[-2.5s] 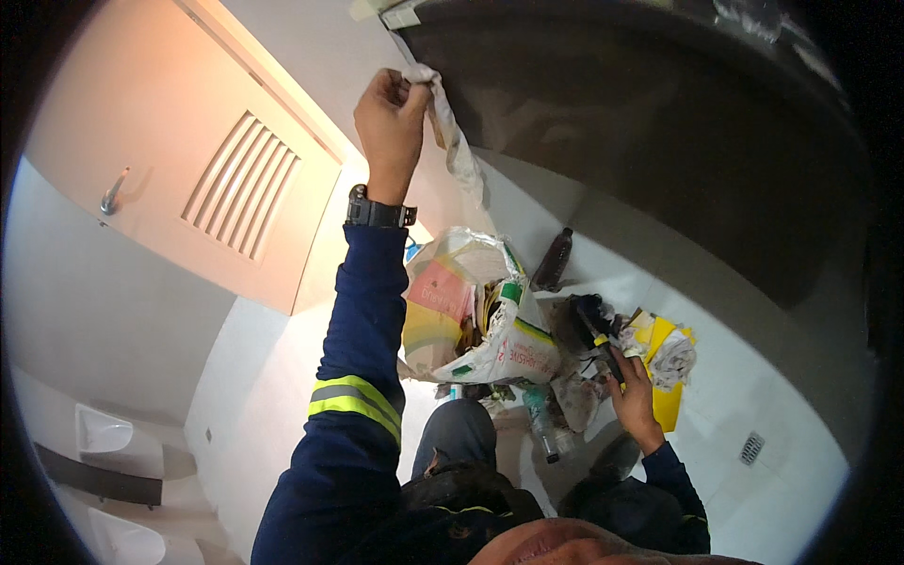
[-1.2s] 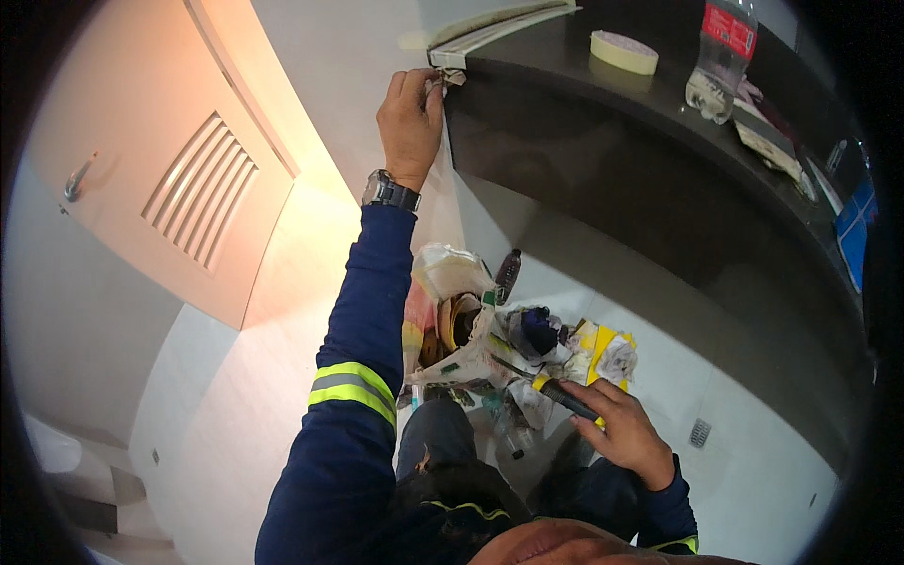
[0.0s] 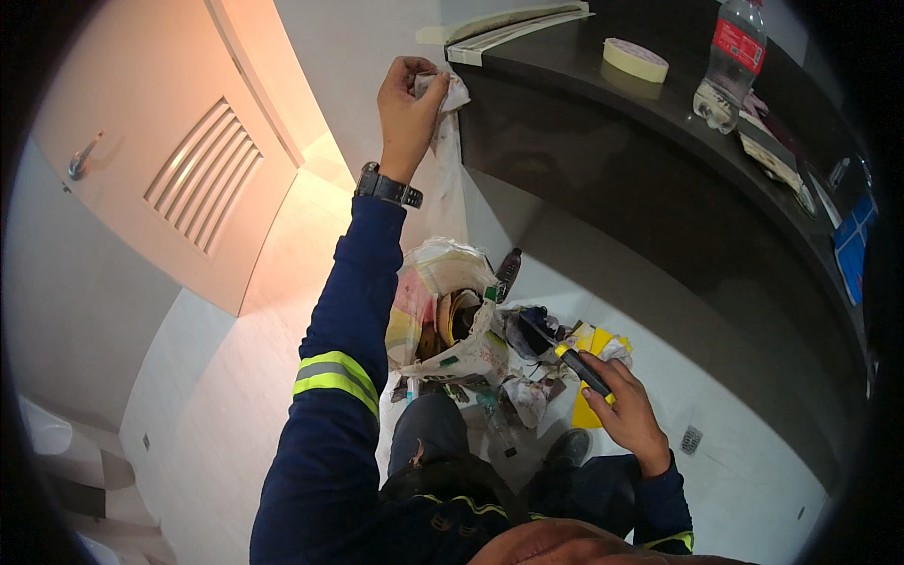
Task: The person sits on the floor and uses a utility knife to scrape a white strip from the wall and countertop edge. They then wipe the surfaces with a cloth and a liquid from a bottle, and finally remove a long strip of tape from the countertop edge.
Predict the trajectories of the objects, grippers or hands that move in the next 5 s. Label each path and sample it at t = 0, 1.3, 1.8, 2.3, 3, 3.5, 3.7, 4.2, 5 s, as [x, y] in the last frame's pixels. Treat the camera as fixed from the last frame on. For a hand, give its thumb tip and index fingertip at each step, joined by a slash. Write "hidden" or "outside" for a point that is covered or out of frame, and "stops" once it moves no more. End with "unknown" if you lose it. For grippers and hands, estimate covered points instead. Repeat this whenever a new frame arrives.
stained white cloth: [445, 93] [451, 106] [455, 216] [449, 119] hidden hidden hidden hidden [805, 494]
yellow and black scraper knife: [575, 362] [564, 374] [566, 373] [550, 383] [597, 540] outside outside outside hidden
left hand: [446, 72]/[436, 74] [450, 83]/[434, 87] [459, 186]/[446, 185] [449, 90]/[428, 90] [420, 233]/[415, 239] [431, 434]/[422, 425] [441, 441]/[431, 429] [701, 507]/[699, 494] [812, 490]/[814, 478]
right hand: [589, 394]/[587, 356] [579, 400]/[573, 363] [581, 401]/[575, 364] [575, 410]/[566, 373] [519, 421]/[526, 396] outside outside outside unknown

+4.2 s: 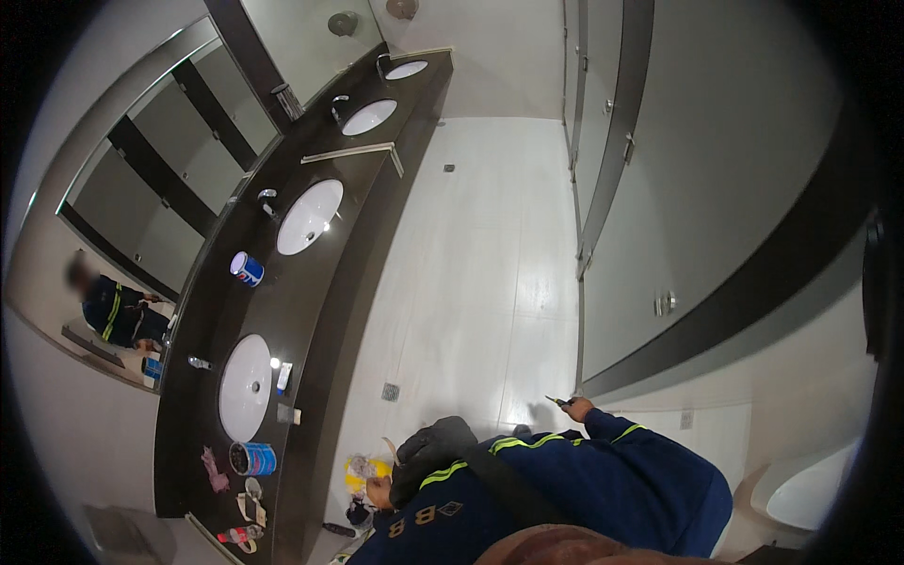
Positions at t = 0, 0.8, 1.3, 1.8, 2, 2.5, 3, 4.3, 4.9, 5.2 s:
stained white cloth: hidden [389, 308] [423, 234] [450, 178] [459, 152] [445, 93] [428, 73] stops
yellow and black scraper knife: [561, 404] [571, 301] [568, 250] [564, 158] [576, 163] [569, 120] [470, 60] [437, 61] stops
left hand: [383, 476]/[378, 480] [387, 296]/[379, 298] [414, 228]/[408, 233] [447, 174]/[443, 175] [454, 146]/[452, 150] [439, 90]/[439, 92] [419, 69]/[419, 71] [432, 73]/[429, 74] stops
right hand: [559, 408]/[568, 406] [570, 306]/[575, 314] [566, 250]/[572, 264] [565, 161]/[568, 168] [575, 165]/[580, 173] [570, 123]/[575, 127] [476, 65]/[473, 62] [455, 85]/[450, 87] stops

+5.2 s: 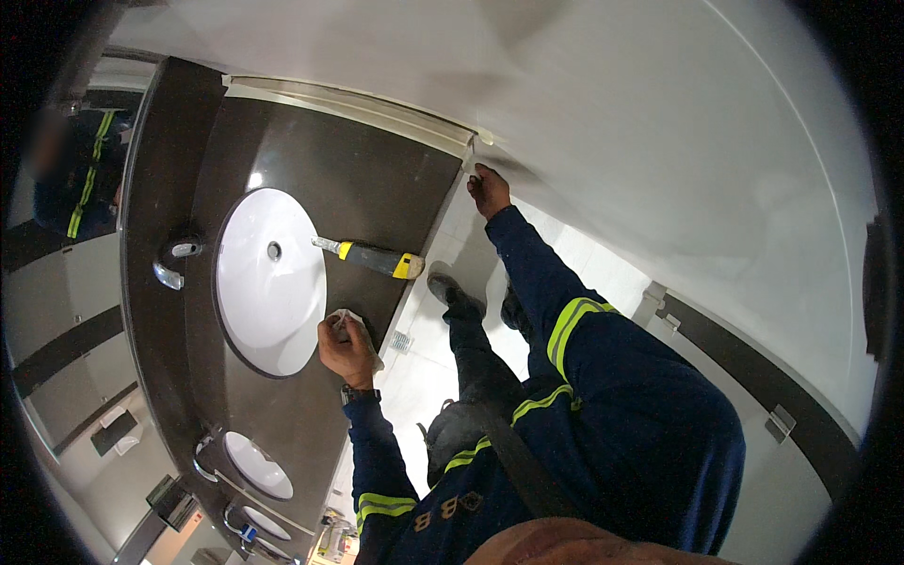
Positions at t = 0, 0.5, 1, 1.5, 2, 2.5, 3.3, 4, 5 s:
wide strip of masking tape: [353, 110] [353, 110] [355, 111] [354, 113] [359, 110] [359, 110] [357, 112] [358, 115] [348, 128]
right hand: [477, 165]/[473, 164] [475, 161]/[474, 161] [466, 159]/[458, 153] [470, 158]/[459, 153] [475, 160]/[464, 158] [473, 157]/[461, 157] [469, 159]/[455, 155] [491, 173]/[487, 175] [479, 192]/[480, 185]

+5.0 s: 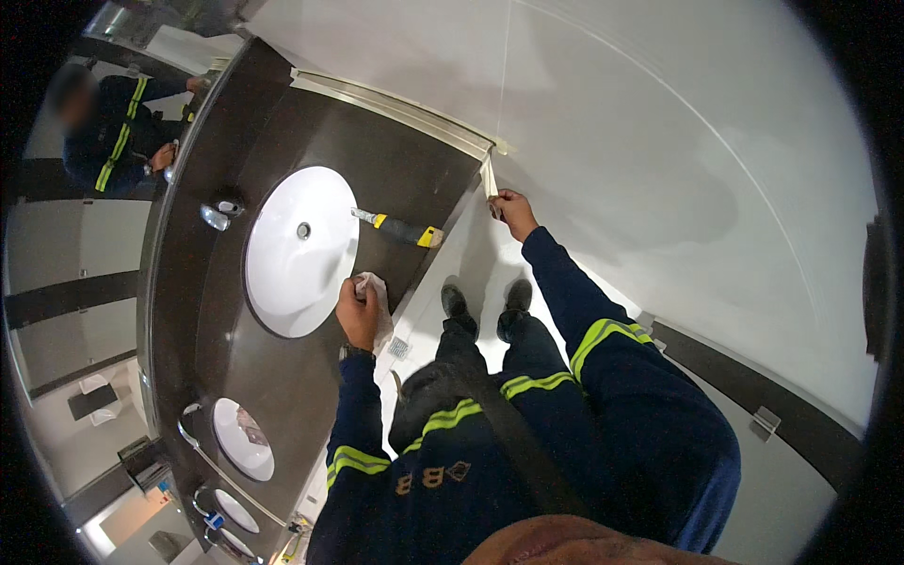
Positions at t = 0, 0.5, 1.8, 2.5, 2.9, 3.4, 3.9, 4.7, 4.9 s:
stained white cloth: [374, 297] [370, 291] [373, 283] [381, 296] [375, 294] [368, 292] [327, 245] [383, 162] [385, 159]
wide strip of masking tape: [403, 114] [416, 116] [325, 159] [235, 198] [177, 283] [197, 307] [443, 242] [569, 219] [523, 200]
left hand: [369, 283]/[362, 284] [359, 278]/[353, 274] [365, 271]/[360, 266] [368, 273]/[360, 266] [365, 272]/[356, 265] [352, 273]/[350, 270] [311, 222]/[314, 219] [367, 151]/[362, 151] [377, 165]/[374, 162]
right hand: [489, 194]/[490, 190] [506, 206]/[507, 198] [330, 249]/[330, 238] [251, 302]/[253, 292] [220, 381]/[216, 372] [197, 226]/[172, 154] unknown

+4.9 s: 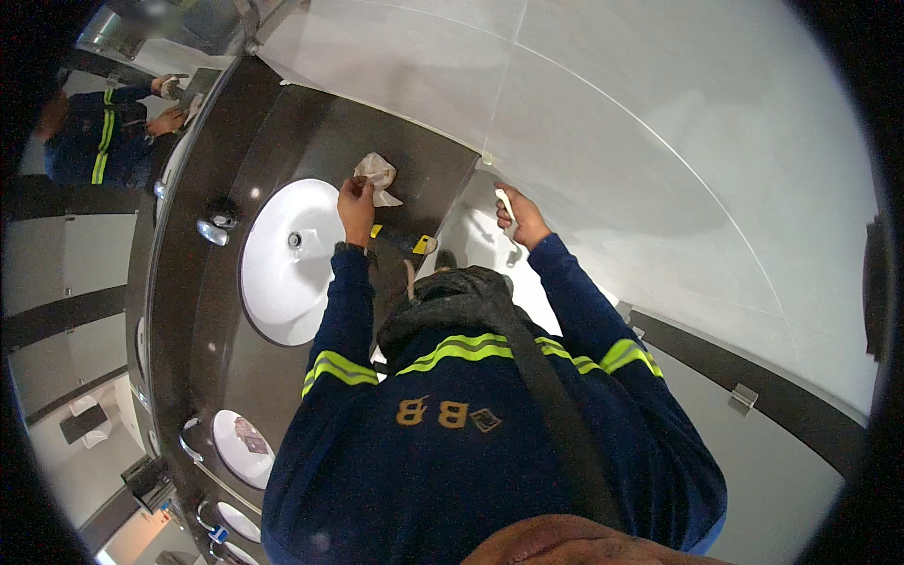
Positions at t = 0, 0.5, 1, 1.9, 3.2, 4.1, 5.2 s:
wide strip of masking tape: [506, 212] [536, 237] [631, 319] [636, 371] [629, 366] [624, 350] [624, 339]
narrow strip of masking tape: [391, 113] [391, 113] [391, 113] [391, 113] [386, 110] [379, 112] [391, 147]
left hand: [368, 182]/[365, 179] [294, 124]/[292, 122] [292, 91]/[295, 88] [306, 89]/[308, 88] [299, 90]/[300, 88] [317, 106]/[315, 105] [426, 206]/[425, 206]
right hand: [502, 188]/[492, 185] [540, 215]/[527, 220] [638, 300]/[626, 303] [649, 350]/[637, 352] [637, 344]/[626, 344] [633, 330]/[621, 333] [644, 323]/[635, 325]

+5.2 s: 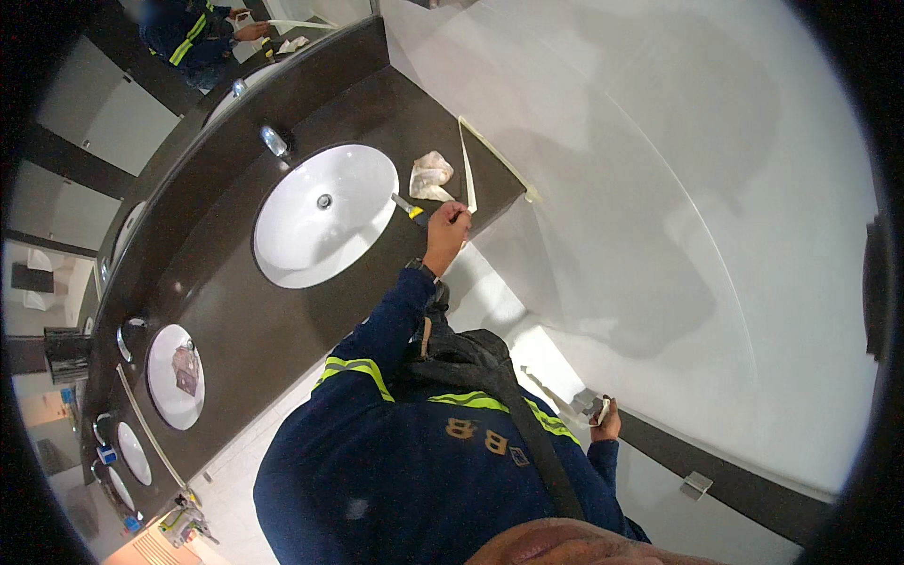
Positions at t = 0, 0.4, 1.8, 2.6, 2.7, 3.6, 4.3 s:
wide strip of masking tape: [590, 408] [581, 414] [463, 410] [422, 513] [441, 523] [487, 462] [667, 413]
narrow strip of masking tape: [465, 148] [489, 185] [519, 295] [438, 459] [460, 460] [510, 385] [646, 380]
left hand: [467, 212]/[466, 212] [492, 284]/[491, 285] [426, 412]/[444, 401] [426, 528]/[444, 482] [433, 531]/[450, 499] [462, 431]/[485, 415] [553, 430]/[608, 382]
right hand: [613, 397]/[604, 397] [599, 397]/[589, 393] [482, 394]/[489, 388] [435, 540]/[423, 520] [465, 562]/[444, 541] [501, 460]/[517, 452] [710, 410]/[721, 391]

